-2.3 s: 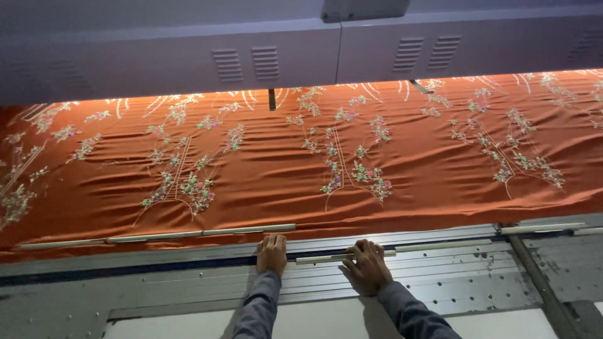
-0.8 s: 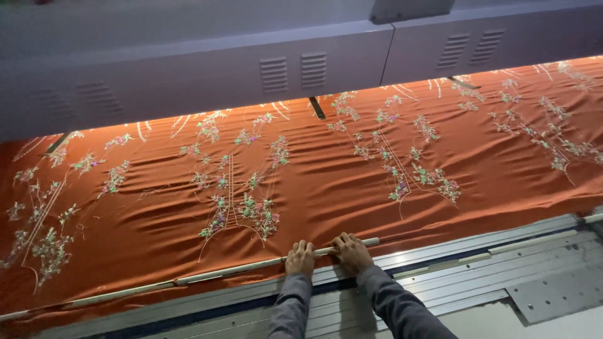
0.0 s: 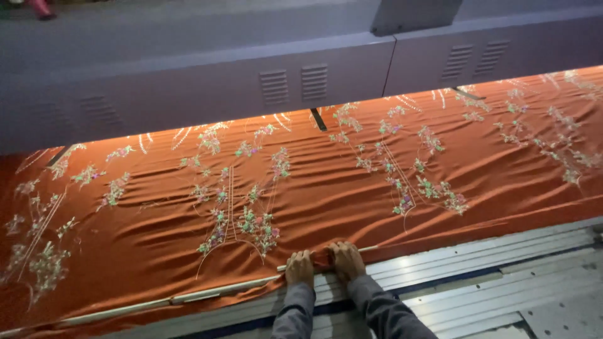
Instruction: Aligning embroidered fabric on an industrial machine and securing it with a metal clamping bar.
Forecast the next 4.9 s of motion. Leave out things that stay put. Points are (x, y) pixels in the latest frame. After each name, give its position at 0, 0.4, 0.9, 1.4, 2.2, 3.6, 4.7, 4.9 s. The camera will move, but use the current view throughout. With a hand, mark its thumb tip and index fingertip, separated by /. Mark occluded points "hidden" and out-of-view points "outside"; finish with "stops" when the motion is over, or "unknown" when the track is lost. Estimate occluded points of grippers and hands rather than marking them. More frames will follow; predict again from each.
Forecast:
pale clamping bar: (327, 257) (323, 273) (337, 312) (341, 309) stops
pale clamping bar: (226, 288) (226, 288) (226, 288) (226, 288) (242, 279) (227, 299) (238, 322) (238, 322)
left hand: (312, 252)/(309, 256) (305, 264)/(301, 266) (276, 291)/(272, 287) (239, 310)/(230, 295) (239, 295)/(235, 278) (196, 296)/(199, 295) (131, 331)/(131, 312) (131, 328)/(130, 310)
right hand: (333, 252)/(328, 247) (316, 279)/(318, 269) (327, 323)/(326, 301) (254, 321)/(255, 301) (244, 288)/(242, 280) (214, 307)/(209, 300) outside/(150, 325) outside/(136, 327)

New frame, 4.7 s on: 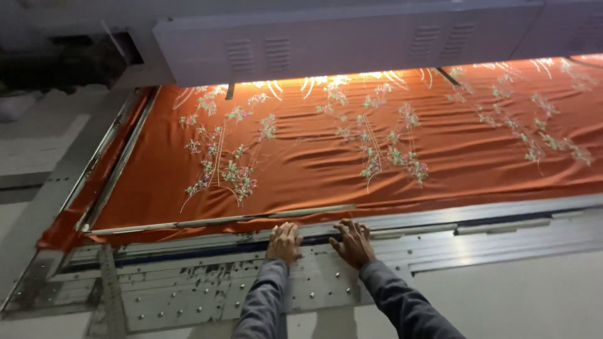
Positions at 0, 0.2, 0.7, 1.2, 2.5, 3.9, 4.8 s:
pale clamping bar: (311, 211) (311, 211) (306, 211) (302, 210) (298, 205) (302, 210) (306, 195)
left hand: (304, 236)/(297, 224) (299, 236)/(293, 224) (311, 229)/(309, 221) (302, 216)/(307, 211) (294, 212)/(297, 215) (305, 213)/(297, 214) (304, 206)/(308, 198)
right hand: (328, 239)/(335, 227) (317, 238)/(322, 228) (316, 226)/(317, 225) (303, 222)/(304, 211) (303, 211)/(301, 213) (307, 213)/(307, 217) (309, 207)/(306, 195)

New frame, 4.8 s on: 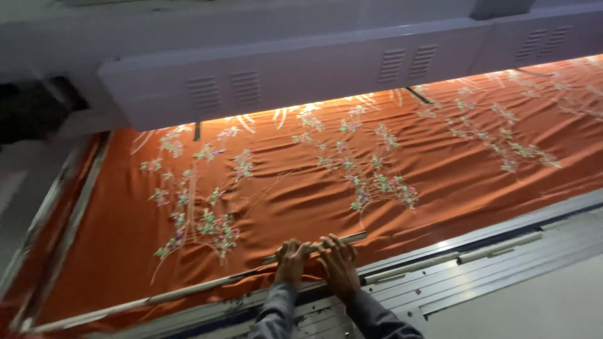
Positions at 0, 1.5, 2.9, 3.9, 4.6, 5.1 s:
pale clamping bar: (316, 247) (331, 301) stops
pale clamping bar: (203, 286) (203, 286) (212, 284) (211, 321) (229, 320) (229, 320)
left hand: (309, 253)/(312, 244) (222, 304)/(218, 291) (198, 278)/(197, 273) outside outside (110, 338)/(107, 321)
right hand: (320, 258)/(314, 245) (221, 309)/(224, 296) (208, 286)/(219, 280) outside/(177, 337) outside outside/(91, 337)

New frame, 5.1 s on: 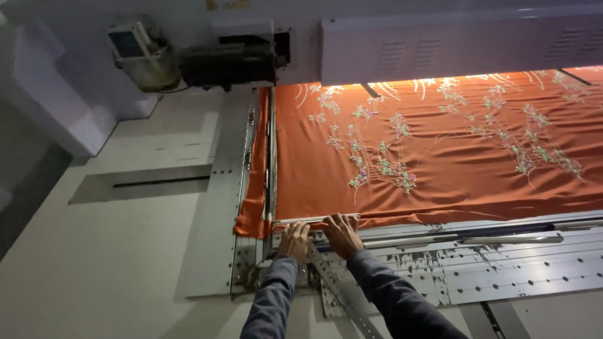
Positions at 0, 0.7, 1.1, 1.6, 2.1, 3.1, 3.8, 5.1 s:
orange embroidered fabric: (424, 151) (424, 151) (424, 151) (424, 151) (424, 151) (402, 148) (391, 152) (371, 152)
pale clamping bar: (316, 219) (312, 220) (308, 218) (307, 209) (307, 229) (341, 242) (355, 238) (355, 238)
left hand: (314, 237)/(309, 225) (305, 222)/(303, 219) (308, 225)/(301, 220) (299, 204)/(298, 205) (311, 230)/(303, 224) (276, 233)/(274, 227) (262, 221)/(258, 214) (262, 204)/(256, 206)
right hand: (322, 230)/(324, 226) (313, 225)/(320, 217) (311, 220)/(314, 214) (317, 210)/(318, 208) (307, 233)/(303, 225) (344, 246)/(339, 239) (309, 229)/(304, 220) (262, 190)/(273, 198)

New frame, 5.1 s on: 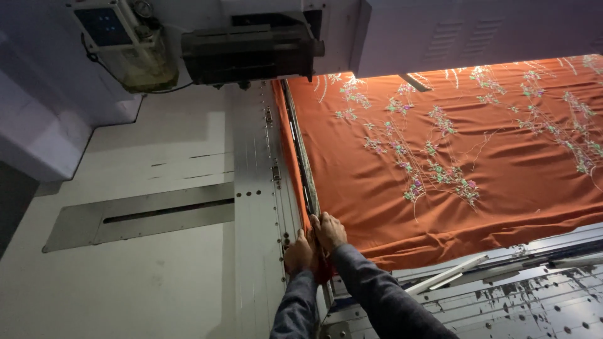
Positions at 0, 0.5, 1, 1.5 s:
left hand: (315, 234)/(304, 236) (309, 237)/(310, 244) (308, 238)/(310, 248) (300, 255)/(290, 246)
right hand: (310, 215)/(320, 222) (304, 208)/(319, 218) (315, 211)/(313, 213) (311, 228)/(323, 229)

